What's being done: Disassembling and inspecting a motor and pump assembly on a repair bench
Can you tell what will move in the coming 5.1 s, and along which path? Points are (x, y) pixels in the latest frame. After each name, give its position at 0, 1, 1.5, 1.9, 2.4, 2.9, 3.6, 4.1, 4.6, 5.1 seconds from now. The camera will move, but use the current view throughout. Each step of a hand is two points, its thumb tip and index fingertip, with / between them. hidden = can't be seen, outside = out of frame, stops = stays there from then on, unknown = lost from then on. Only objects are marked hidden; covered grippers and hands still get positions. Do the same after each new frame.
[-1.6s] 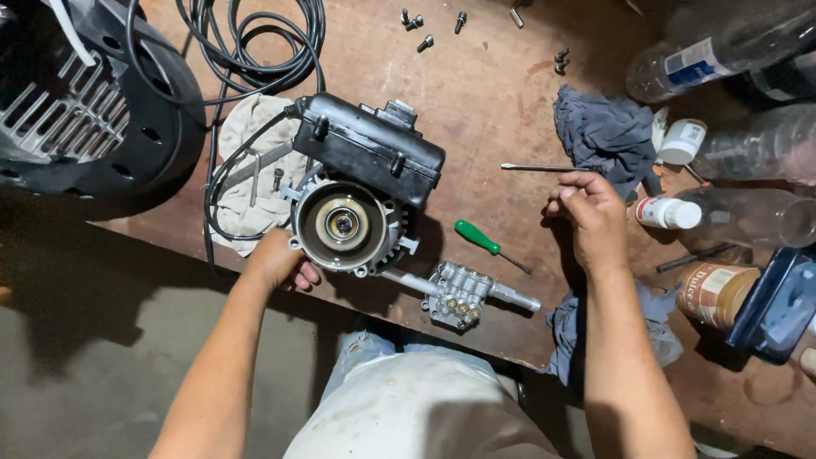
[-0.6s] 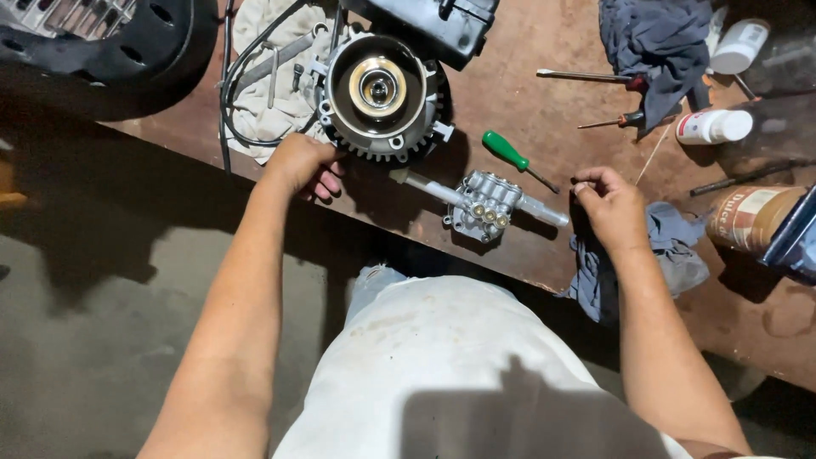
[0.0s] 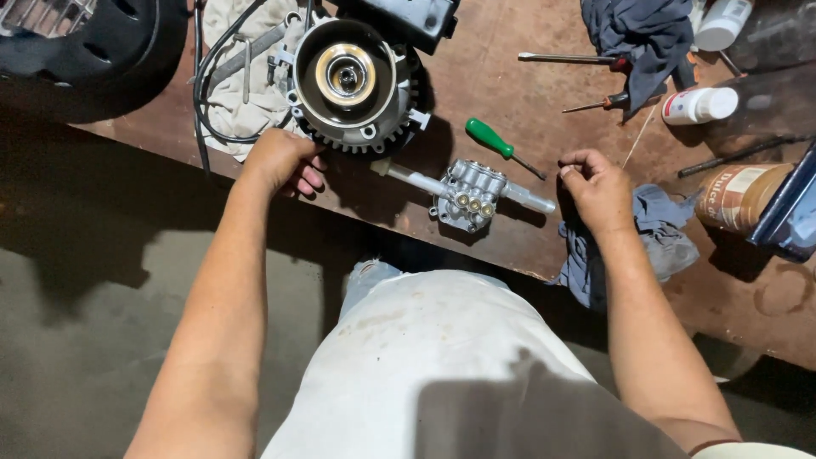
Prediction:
green-handled screwdriver: (501, 147) (501, 147) (501, 147) (501, 147) (501, 147) (501, 147) (501, 147) (501, 147) (527, 88) (483, 180)
small dark bolt: (270, 70) (270, 70) (270, 70) (309, 126) (363, 203) (442, 216) hidden hidden hidden hidden
left hand: (322, 152)/(323, 167) (313, 153)/(319, 171) (277, 111)/(283, 151) (283, 74)/(272, 66) (357, 212)/(357, 200) (433, 220)/(439, 206) (330, 229)/(342, 220) (342, 213)/(354, 206) (380, 216)/(393, 219) (390, 176)/(385, 179)
right hand: (567, 168)/(564, 157) (586, 155)/(583, 150) (583, 151)/(580, 147) (582, 148)/(579, 146) (466, 228)/(456, 208) (458, 218)/(458, 214) (447, 189)/(466, 178) (483, 124)/(500, 114) (505, 104)/(524, 66) (477, 193)/(481, 167)

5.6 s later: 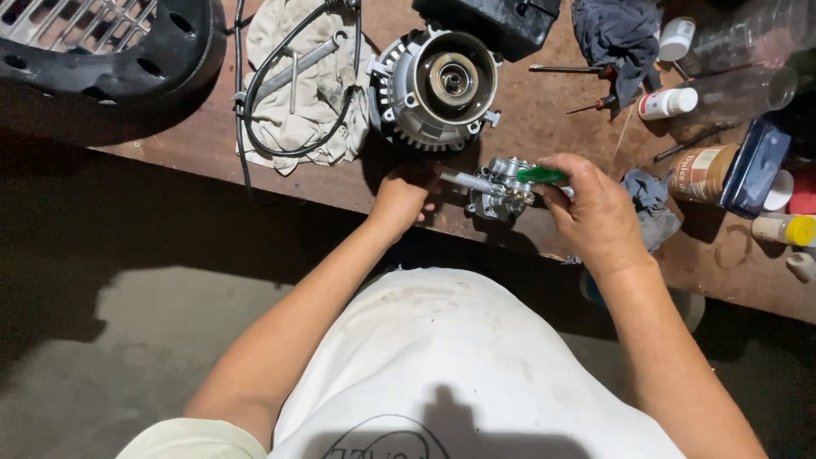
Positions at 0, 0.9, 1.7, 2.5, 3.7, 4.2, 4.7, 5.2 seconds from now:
silver metal pump head with pipes: (502, 189) (500, 190) (507, 188) (517, 189) stops
green-handled screwdriver: (535, 175) (523, 178) (507, 169) (507, 171) (521, 158) (512, 173) (525, 160) (515, 173)
left hand: (441, 167)/(432, 176) (459, 212)/(447, 194) (493, 187)/(496, 183) (519, 188)/(508, 192) (530, 189)/(532, 184) (511, 190)/(512, 184) (529, 198)/(538, 175) (521, 193)/(511, 189)
right hand: (540, 188)/(548, 158) (531, 199)/(546, 172) (527, 195)/(513, 157) (547, 171)/(514, 166) (521, 182)/(547, 150) (568, 158)/(540, 172) (526, 185)/(553, 152) (563, 171)/(540, 174)

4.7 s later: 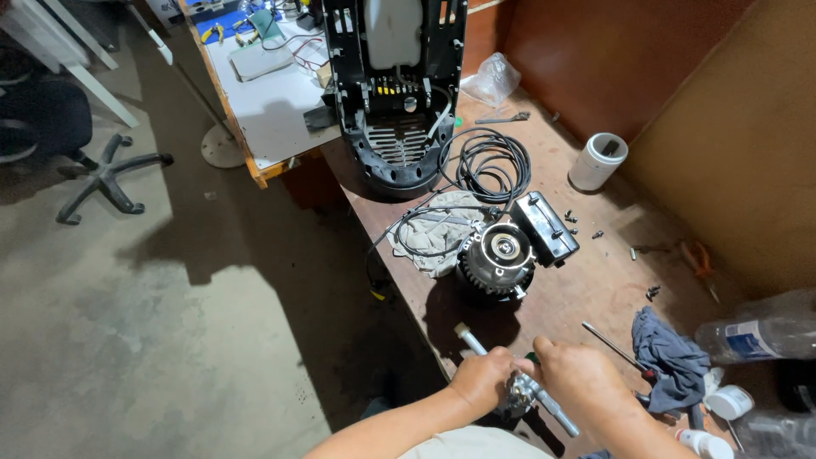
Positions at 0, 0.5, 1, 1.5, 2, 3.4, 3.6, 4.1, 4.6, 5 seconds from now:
green-handled screwdriver: (532, 360) (519, 363) (521, 361) (529, 381) hidden (527, 390) (525, 395) (525, 392) (521, 399) (520, 389)
left hand: (517, 387)/(535, 378) (514, 379)/(510, 374) (490, 395)/(486, 369) (502, 397)/(493, 384) (506, 403)/(495, 395) (496, 413)/(482, 416) (503, 406)/(485, 411) (504, 402)/(486, 402) stops
right hand: (518, 367)/(552, 362) (551, 379)/(532, 367) (533, 402)/(529, 369) (523, 390)/(536, 373) (527, 402)/(538, 400) (524, 392)/(529, 380) (517, 385)/(538, 398) (515, 381)/(538, 400) (525, 409)/(531, 395) (516, 392)/(528, 381)

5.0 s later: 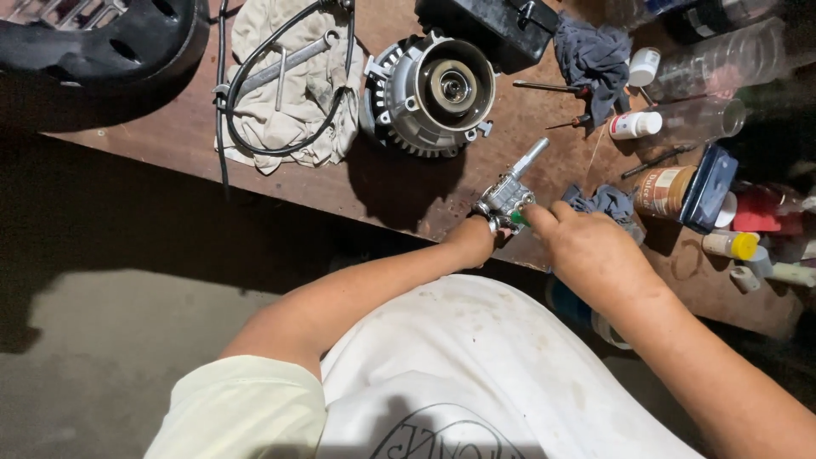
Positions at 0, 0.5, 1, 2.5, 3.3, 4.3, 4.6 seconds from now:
green-handled screwdriver: (516, 217) (516, 217) (448, 200) (374, 174) (473, 220) (492, 222) hidden
left hand: (506, 234)/(487, 243) (499, 254)/(482, 245) (504, 233)/(484, 239) (357, 186)/(356, 191) (475, 226)/(460, 222) (483, 243)/(497, 229) (542, 208)/(531, 203)
right hand: (539, 241)/(540, 220) (546, 234)/(540, 224) (519, 234)/(540, 201) (513, 212)/(523, 187) (504, 236)/(528, 188) (509, 236)/(527, 179) (516, 227)/(520, 188)

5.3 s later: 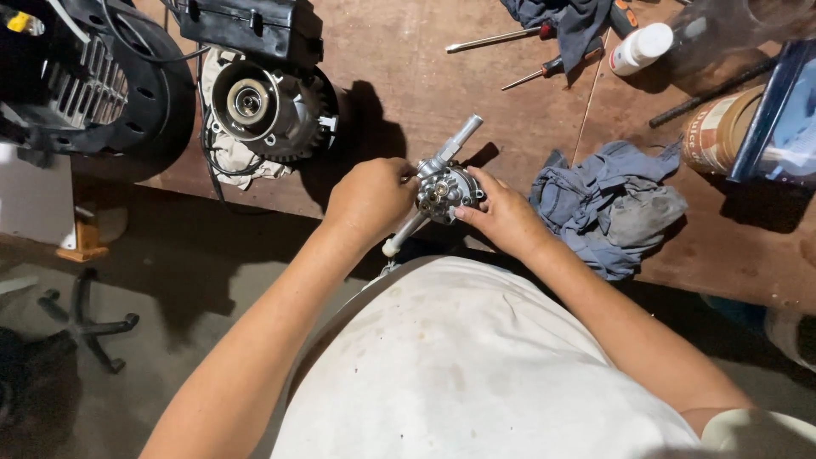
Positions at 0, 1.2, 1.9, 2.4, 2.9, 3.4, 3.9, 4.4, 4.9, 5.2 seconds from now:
silver metal pump head with pipes: (445, 190) (441, 185) (437, 183) (447, 188) (442, 190) (446, 193) (329, 198) (203, 208) (114, 73) (79, 49)
left hand: (416, 179)/(410, 173) (439, 207)/(441, 219) (437, 219)/(426, 227) (404, 202)/(410, 183) (400, 150)/(403, 120) (389, 231)/(393, 207) (154, 190)/(203, 200) (95, 191)/(144, 177) (91, 143)/(89, 122) (58, 122)/(59, 103)
right hand: (455, 213)/(467, 168) (453, 215)/(462, 166) (450, 214)/(456, 165) (454, 220)/(461, 168) (466, 168)/(444, 151) (470, 174)/(483, 167) (413, 248)/(410, 229) (233, 277)/(246, 268) (145, 143)/(162, 145) (110, 117)/(126, 116)

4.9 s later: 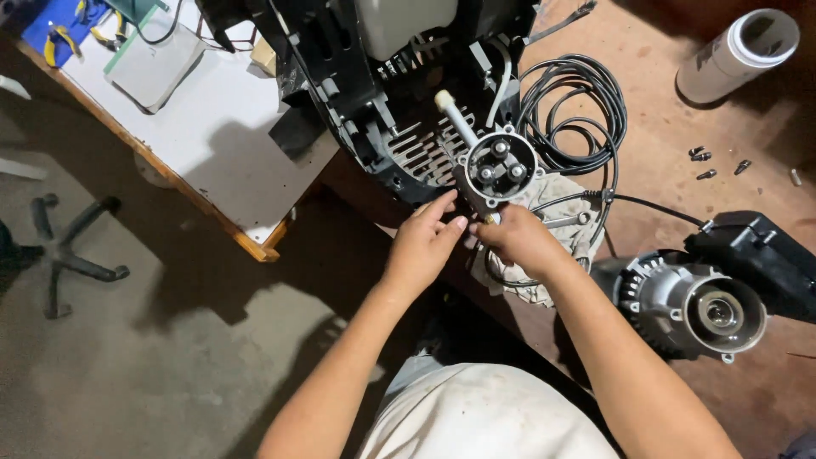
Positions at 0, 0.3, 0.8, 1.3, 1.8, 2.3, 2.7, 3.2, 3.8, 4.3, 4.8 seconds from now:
silver metal pump head with pipes: (498, 167) (478, 130) (465, 113) (468, 112) (467, 110) (459, 110) (462, 106) (463, 109) (464, 108) (464, 109) (462, 101)
left hand: (461, 219)/(453, 193) (435, 182)/(433, 160) (438, 182)/(431, 156) (456, 133)/(428, 121) (455, 132)/(424, 118) (449, 128)/(426, 113) (453, 142)/(430, 125) (414, 226)/(420, 224) (428, 232)/(431, 239) stops
right hand: (471, 229)/(486, 239) (453, 190)/(463, 194) (443, 173)/(459, 178) (449, 173)/(467, 169) (477, 192)/(486, 164) (457, 188)/(458, 158) (463, 177)/(464, 147) (462, 181)/(464, 150) (461, 183)/(464, 149) (457, 182)/(463, 155) (453, 119)/(450, 140)

